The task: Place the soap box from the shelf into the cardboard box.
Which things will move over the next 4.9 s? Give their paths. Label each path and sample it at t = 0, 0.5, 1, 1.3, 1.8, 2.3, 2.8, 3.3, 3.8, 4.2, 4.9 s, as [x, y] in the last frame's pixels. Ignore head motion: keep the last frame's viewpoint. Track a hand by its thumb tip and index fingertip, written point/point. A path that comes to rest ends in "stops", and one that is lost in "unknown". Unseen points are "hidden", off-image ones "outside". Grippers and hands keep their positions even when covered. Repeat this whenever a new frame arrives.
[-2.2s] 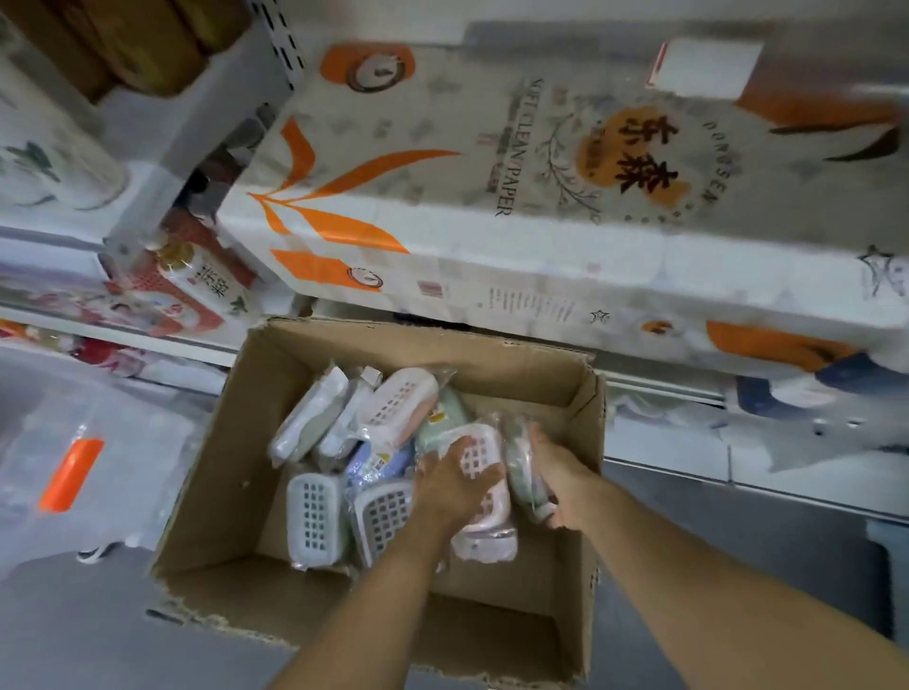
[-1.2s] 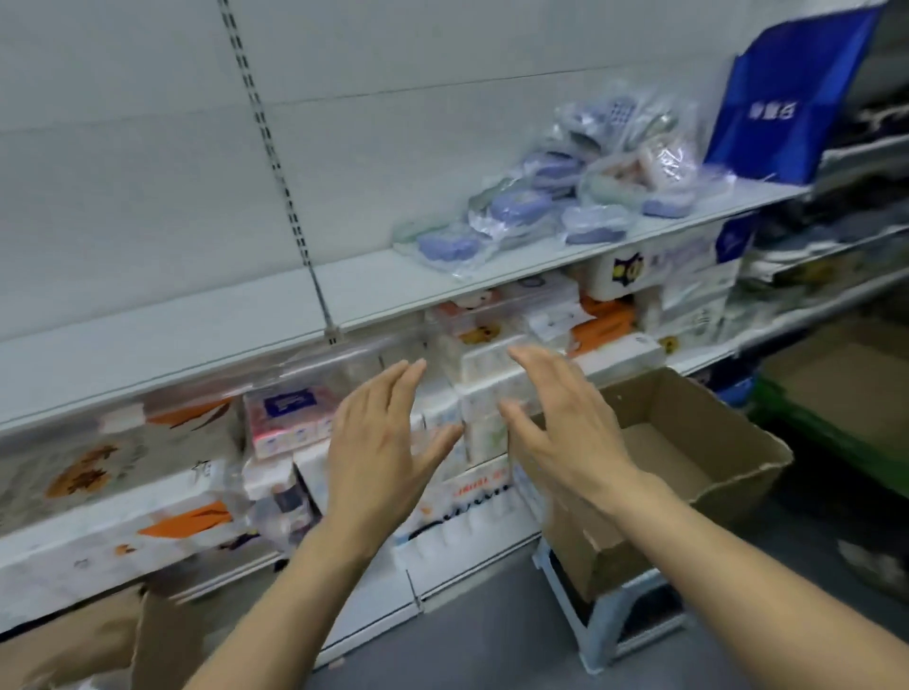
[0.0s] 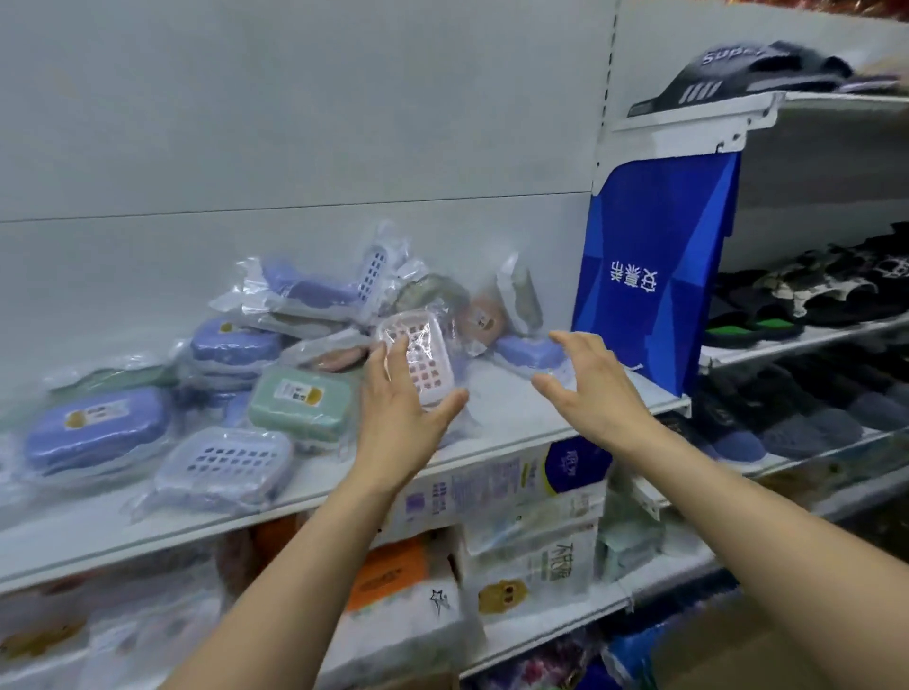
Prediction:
pink soap box in plastic wrap: [420, 356] [420, 339] [419, 338] [426, 329] [244, 509] [273, 509] hidden hidden hidden hidden outside
grey-green soap box in plastic wrap: [520, 299] [520, 287] [509, 279] [508, 290] [451, 347] [422, 368] outside hidden hidden hidden outside
left hand: [461, 391]/[400, 332] [450, 354]/[398, 314] [449, 350]/[399, 311] [452, 337]/[392, 289] [309, 515]/[210, 444] [328, 510]/[234, 437] unknown
right hand: [535, 371]/[550, 330] [514, 314]/[534, 262] [499, 304]/[526, 273] [489, 319]/[526, 270] [427, 392]/[466, 318] [392, 428]/[434, 336] outside unknown

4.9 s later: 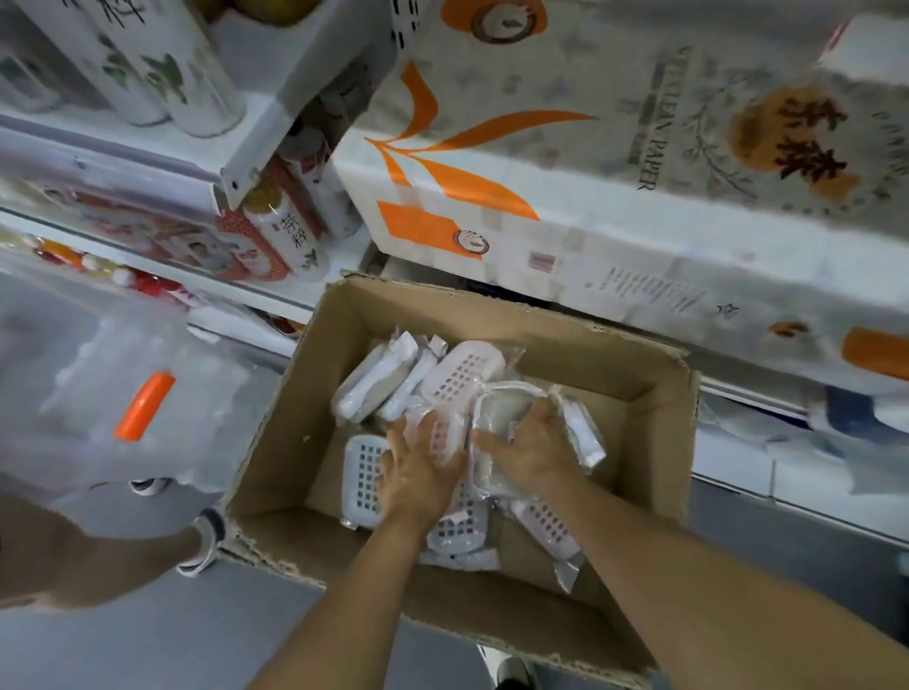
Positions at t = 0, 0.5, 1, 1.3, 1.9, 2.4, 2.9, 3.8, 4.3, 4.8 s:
pink soap box in plastic wrap: [433, 438] [411, 478] stops
grey-green soap box in plastic wrap: [501, 434] [516, 445] stops
left hand: [469, 447]/[429, 405] [683, 532]/[609, 428] unknown
right hand: [470, 428]/[545, 392] [746, 526]/[748, 445] unknown

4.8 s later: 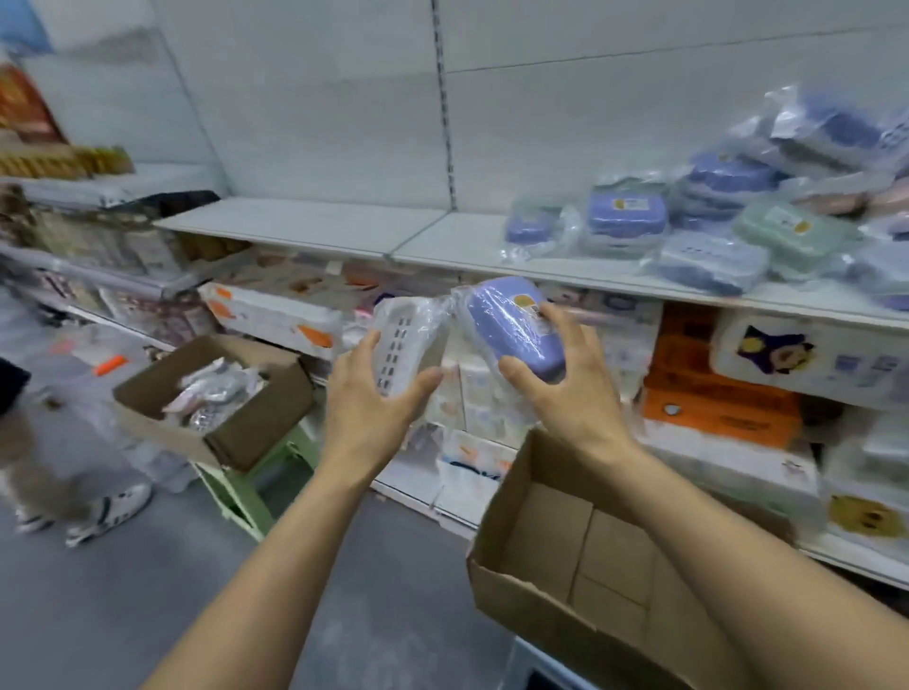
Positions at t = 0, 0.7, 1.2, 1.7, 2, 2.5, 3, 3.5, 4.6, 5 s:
white-grey soap box in plastic wrap: [405, 343] [213, 310] [205, 319] [231, 362] [236, 363] [221, 365] stops
blue soap box in plastic wrap: [516, 327] [271, 290] [247, 312] [253, 360] [252, 365] hidden hidden hidden hidden hidden
blue soap box with slotted base: [883, 270] [883, 270] [883, 270] [883, 270] [883, 270] [883, 270] [883, 270] [883, 270] outside outside
left hand: [435, 365]/[372, 323] [215, 303]/[193, 298] [200, 300]/[200, 315] [227, 354]/[225, 355] [234, 357]/[234, 357] [214, 302]/[231, 294] [270, 316]/[302, 269] [647, 340]/[666, 256] outside/[892, 236] outside/[893, 245]
right hand: [505, 359]/[534, 299] [259, 299]/[278, 276] [235, 308]/[259, 307] [242, 355]/[265, 360] [245, 360]/[266, 363] [234, 314]/[257, 300] [300, 338]/[337, 301] [763, 392]/[865, 320] outside outside

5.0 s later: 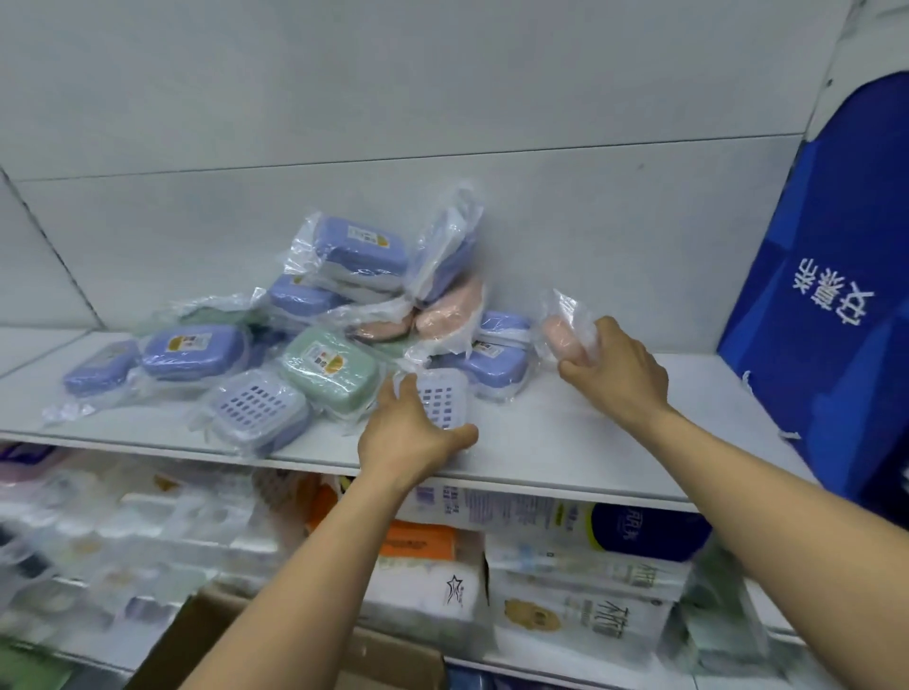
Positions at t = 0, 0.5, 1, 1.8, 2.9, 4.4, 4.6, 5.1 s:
blue soap box with slotted base: [439, 401] [152, 550] outside outside outside hidden hidden hidden
pink soap box with label: [567, 336] [366, 464] outside outside outside hidden hidden hidden
left hand: [473, 429]/[417, 379] [209, 616]/[139, 482] outside outside outside outside outside [273, 290]/[263, 206]
right hand: [568, 357]/[596, 348] [332, 488]/[373, 470] outside outside outside outside outside [330, 339]/[402, 275]

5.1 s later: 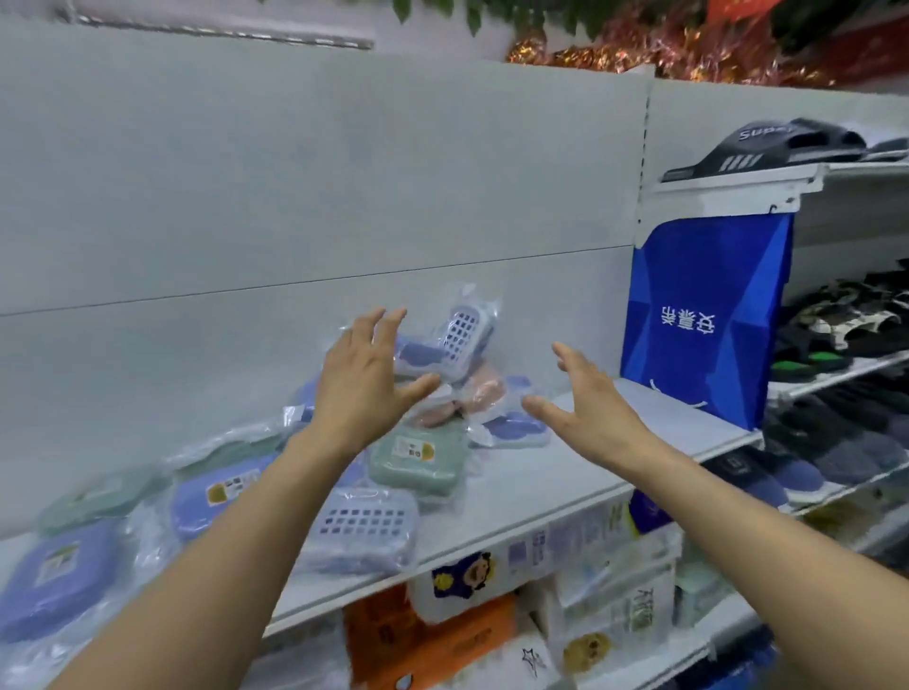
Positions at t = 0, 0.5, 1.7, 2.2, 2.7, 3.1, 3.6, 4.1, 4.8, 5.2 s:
left hand: [434, 377]/[397, 310] [418, 369]/[384, 319] unknown
right hand: [524, 397]/[553, 340] [461, 329]/[475, 331] outside unknown

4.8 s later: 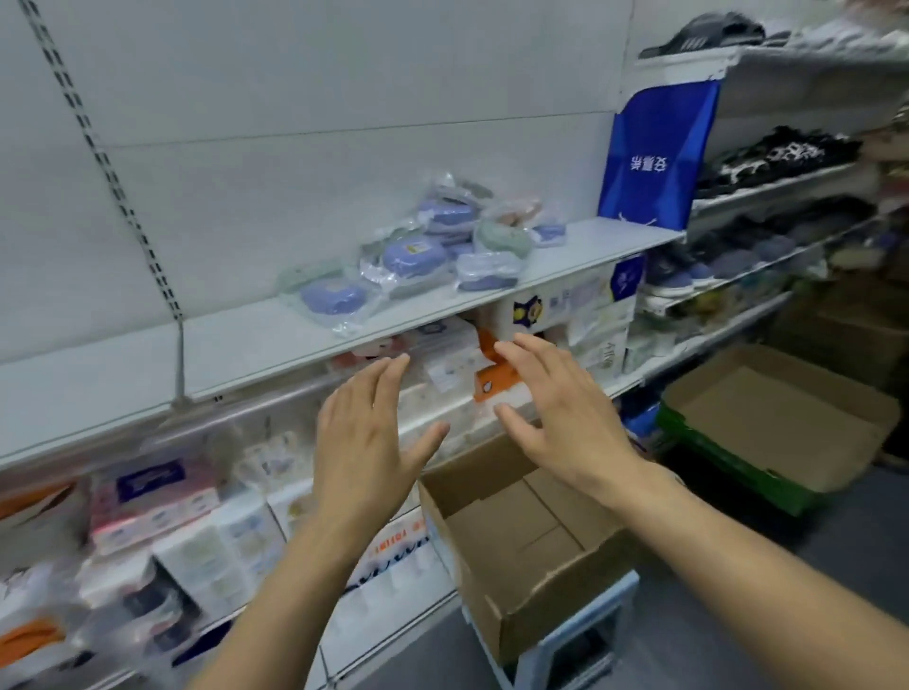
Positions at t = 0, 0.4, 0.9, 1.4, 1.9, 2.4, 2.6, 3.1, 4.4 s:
pink soap box in plastic wrap: hidden [506, 216] [506, 216] [512, 214] [537, 190] [560, 191] [567, 203] [575, 215] [112, 559]
pink soap box in plastic wrap: [518, 212] [518, 212] [518, 212] [513, 209] [544, 198] [584, 187] [592, 199] [605, 219] [223, 459]
left hand: [443, 418]/[401, 360] [551, 296]/[521, 250] [547, 215]/[524, 183] [534, 213]/[494, 207] [552, 182]/[531, 201] [556, 179]/[542, 189] [564, 189]/[549, 197] [580, 206]/[555, 216] [132, 571]/[94, 594]
right hand: [498, 405]/[499, 345] [592, 288]/[592, 246] [584, 218]/[582, 187] [521, 222]/[511, 196] [551, 203]/[543, 187] [587, 186]/[584, 170] [596, 195]/[592, 179] [613, 216]/[606, 201] [238, 503]/[209, 444]

